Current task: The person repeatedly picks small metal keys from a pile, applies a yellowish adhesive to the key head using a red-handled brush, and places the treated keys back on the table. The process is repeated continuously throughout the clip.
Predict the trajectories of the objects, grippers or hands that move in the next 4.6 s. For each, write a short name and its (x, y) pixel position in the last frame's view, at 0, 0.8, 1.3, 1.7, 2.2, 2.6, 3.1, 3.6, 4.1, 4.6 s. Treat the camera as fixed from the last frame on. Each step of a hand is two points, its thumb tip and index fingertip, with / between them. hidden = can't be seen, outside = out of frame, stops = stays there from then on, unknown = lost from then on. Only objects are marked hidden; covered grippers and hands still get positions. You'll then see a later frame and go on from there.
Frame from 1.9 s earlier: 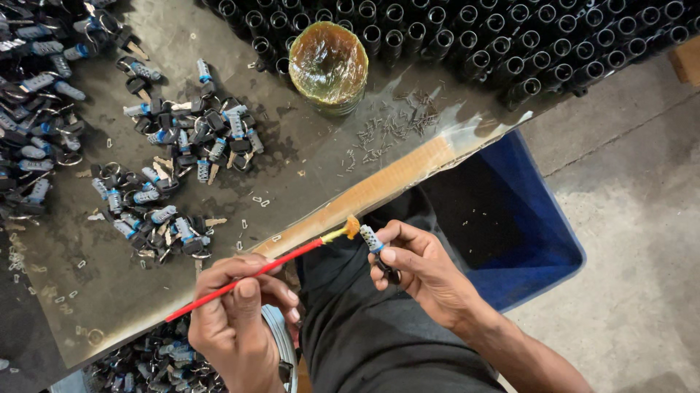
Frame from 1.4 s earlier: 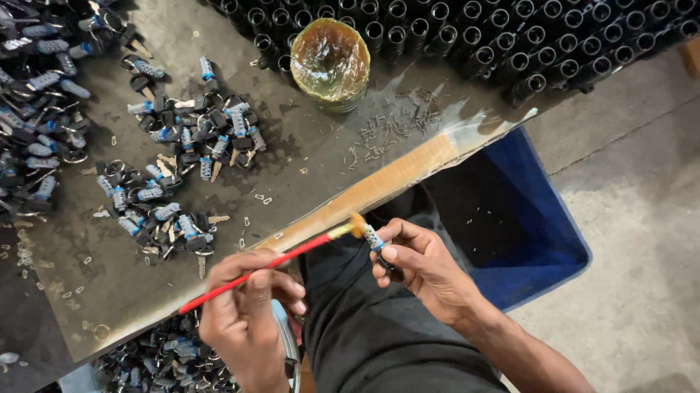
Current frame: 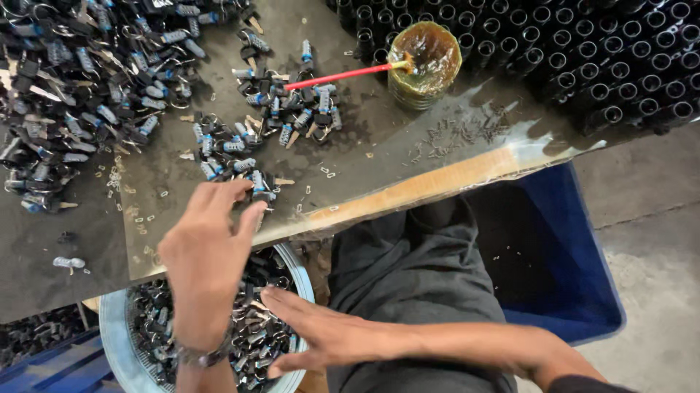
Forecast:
red-handled brush: (350, 74) (350, 74) (350, 74) (350, 74) (350, 74) (350, 74) (350, 74) (371, 57) (350, 65) (338, 107)
grey-blue lock cylinder with keys: (259, 186) (414, 230) (422, 246) (420, 256) (419, 262) (419, 263) (419, 273) (418, 258) (412, 246) (410, 243)
left hand: (257, 204)/(242, 186) (398, 247)/(387, 224) (395, 214)/(391, 186) (385, 249)/(386, 234) (405, 259)/(402, 249) (409, 261)/(406, 251) (344, 138)/(328, 113) (355, 54)/(358, 45) (330, 57)/(329, 54) (313, 104)/(310, 99)
right hand: (280, 373)/(266, 296) (413, 235)/(384, 228) (430, 248)/(406, 240) (416, 267)/(426, 252) (412, 278)/(427, 265) (409, 279)/(427, 267) (422, 278)/(418, 270) (425, 265)/(422, 255) (418, 253)/(415, 244) (419, 247)/(414, 241)

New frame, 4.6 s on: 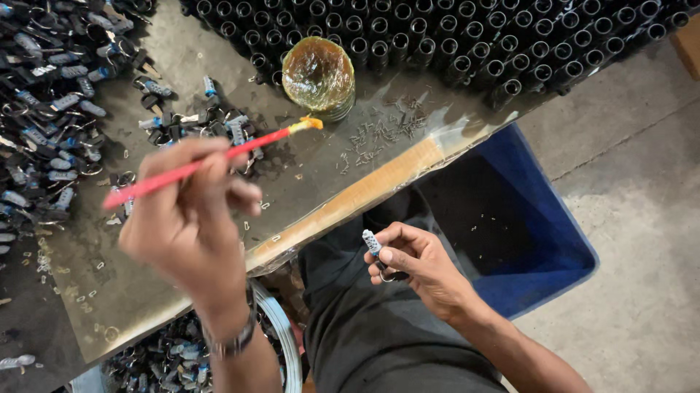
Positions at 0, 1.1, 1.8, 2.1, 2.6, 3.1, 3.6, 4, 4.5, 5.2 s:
red-handled brush: (217, 159) (275, 267) (230, 97) (225, 101) stops
grey-blue lock cylinder with keys: (375, 249) (379, 250) (382, 254) (256, 319) hidden hidden hidden hidden hidden hidden
grey-blue lock cylinder with keys: (204, 243) (204, 243) (204, 243) (204, 243) (203, 244) (359, 261) (391, 255) (393, 243) (387, 228) (389, 217)
left hand: (210, 153)/(213, 146) (255, 273)/(261, 267) (243, 108)/(237, 111) (165, 212)/(153, 206) (210, 246)/(198, 238) (324, 212)/(320, 194) (347, 223)/(331, 195) (331, 232)/(325, 223) (323, 222)/(319, 213) (348, 236)/(343, 227)
right hand: (383, 252)/(378, 246) (386, 248)/(387, 249) (400, 260)/(382, 242) (281, 331)/(263, 311) (330, 312)/(318, 297) (365, 266)/(347, 279) (394, 265)/(376, 263) (394, 259)/(379, 252) (360, 239)/(361, 235) (362, 228)/(361, 227)

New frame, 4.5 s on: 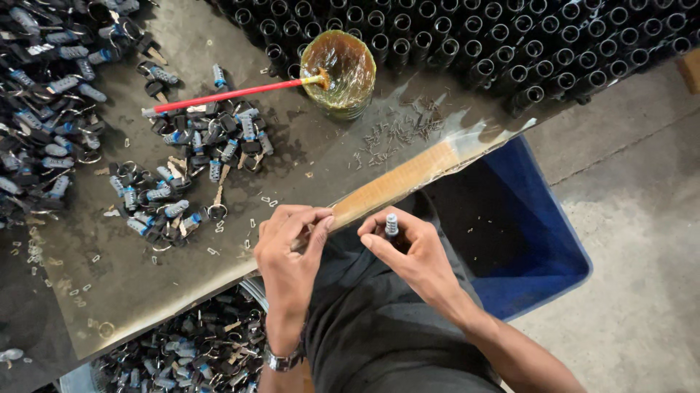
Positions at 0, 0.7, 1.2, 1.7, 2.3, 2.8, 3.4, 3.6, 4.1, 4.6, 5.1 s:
red-handled brush: (241, 93) (241, 93) (241, 93) (241, 93) (241, 93) (241, 93) (241, 93) (241, 93) (243, 89) (271, 257) (284, 263)
grey-blue lock cylinder with keys: (392, 229) (394, 218) (387, 213) (394, 240) (387, 255) (387, 257) (393, 268) (391, 260) (386, 251) (385, 235) (385, 247)
left hand: (328, 221)/(325, 212) (354, 236)/(349, 227) (328, 220)/(326, 222) (332, 252)/(332, 252) (371, 260)/(362, 251) (378, 262)/(370, 258) (391, 275)/(389, 260) (375, 261)/(376, 254) (242, 78)/(241, 73) (247, 260)/(247, 252) (263, 267)/(266, 261)
right hand: (364, 239)/(365, 235) (367, 228)/(365, 227) (360, 218)/(361, 206) (401, 233)/(376, 234) (388, 268)/(392, 249) (388, 269)/(398, 258) (400, 278)/(403, 273) (395, 273)/(389, 245) (390, 259)/(389, 244) (397, 240)/(396, 235) (394, 248)/(394, 242)

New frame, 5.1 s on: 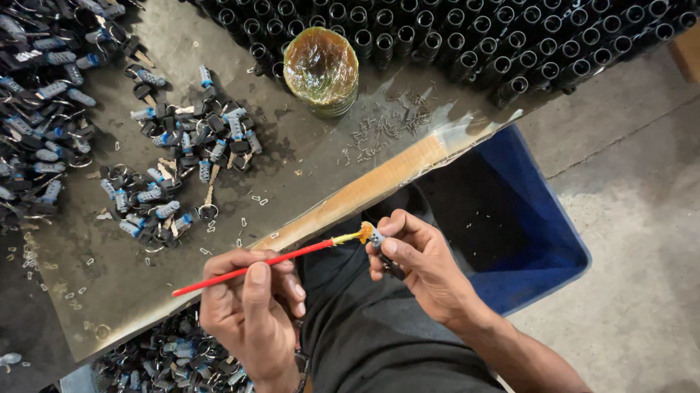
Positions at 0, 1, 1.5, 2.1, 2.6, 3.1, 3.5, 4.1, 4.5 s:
red-handled brush: (273, 260) (236, 232) (230, 80) stops
grey-blue lock cylinder with keys: (378, 242) (371, 240) (359, 267) hidden hidden hidden hidden hidden hidden
grey-blue lock cylinder with keys: (236, 129) (236, 129) (236, 129) (236, 129) (236, 129) (251, 126) (267, 187) (302, 193) (362, 250)
left hand: (255, 265)/(258, 259) (220, 233)/(223, 231) (191, 213)/(195, 213) (316, 201)/(314, 180) (330, 246)/(312, 209) (319, 244)/(311, 240) (293, 257)/(297, 263) (293, 257)/(287, 255) (326, 265)/(318, 258)
right hand: (387, 243)/(387, 237) (382, 242)/(381, 240) (366, 277)/(359, 264) (327, 332)/(312, 303) (363, 267)/(354, 253) (276, 150)/(237, 121) (295, 172)/(263, 156) (288, 192)/(294, 179) (371, 253)/(353, 249)

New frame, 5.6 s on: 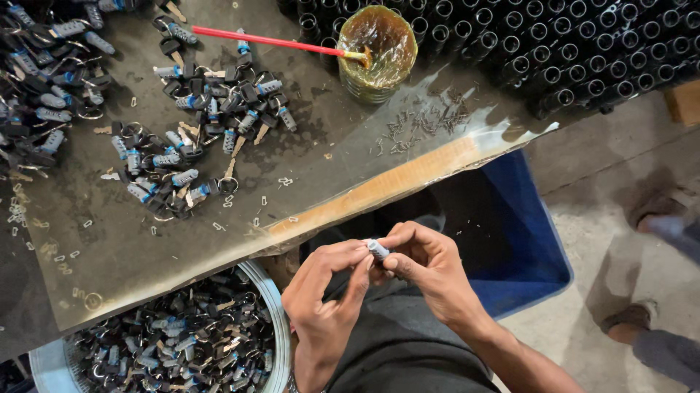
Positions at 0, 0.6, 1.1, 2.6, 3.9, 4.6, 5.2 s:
red-handled brush: (281, 43) (281, 43) (245, 62) (287, 238) (284, 52) stops
grey-blue lock cylinder with keys: (380, 252) (387, 265) (393, 242) (381, 233) hidden hidden hidden
left hand: (368, 257)/(359, 251) (330, 218)/(341, 222) (227, 55)/(231, 58) (251, 240)/(255, 239) (257, 240)/(255, 226) (350, 220)/(345, 202) (360, 244)/(354, 233)
right hand: (386, 259)/(383, 250) (392, 270)/(392, 259) (401, 250)/(392, 236) (393, 240)/(384, 230) (271, 363)/(250, 316) (358, 293)/(348, 281) (374, 241)/(370, 239)

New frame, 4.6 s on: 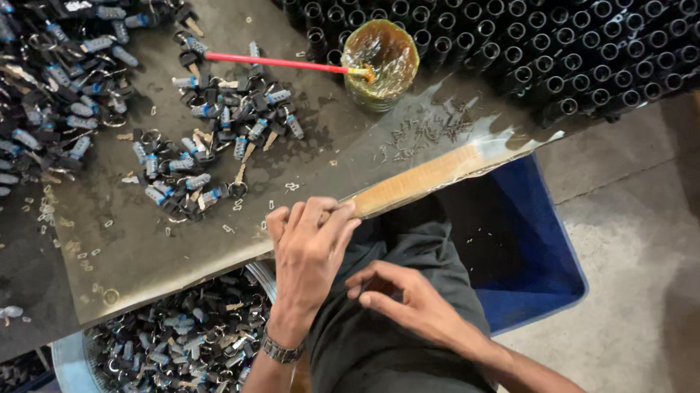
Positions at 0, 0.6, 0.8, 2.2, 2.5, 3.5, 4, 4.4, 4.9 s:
grey-blue lock cylinder with keys: (293, 124) (293, 124) (293, 124) (293, 124) (280, 144) (294, 257) (376, 259) (380, 260) (383, 259)
left hand: (355, 225)/(351, 207) (364, 248)/(358, 237) (371, 253)/(368, 236) (306, 244)/(317, 257) (308, 249)/(316, 259) (297, 248)/(289, 245) (350, 262)/(342, 252) (368, 267)/(361, 258) (372, 264)/(365, 257)
right hand: (363, 297)/(353, 285) (379, 246)/(375, 244) (383, 245)/(380, 244) (321, 169)/(306, 127) (302, 155)/(284, 122) (322, 249)/(317, 236) (382, 266)/(374, 253) (392, 265)/(388, 258) (392, 267)/(389, 258)

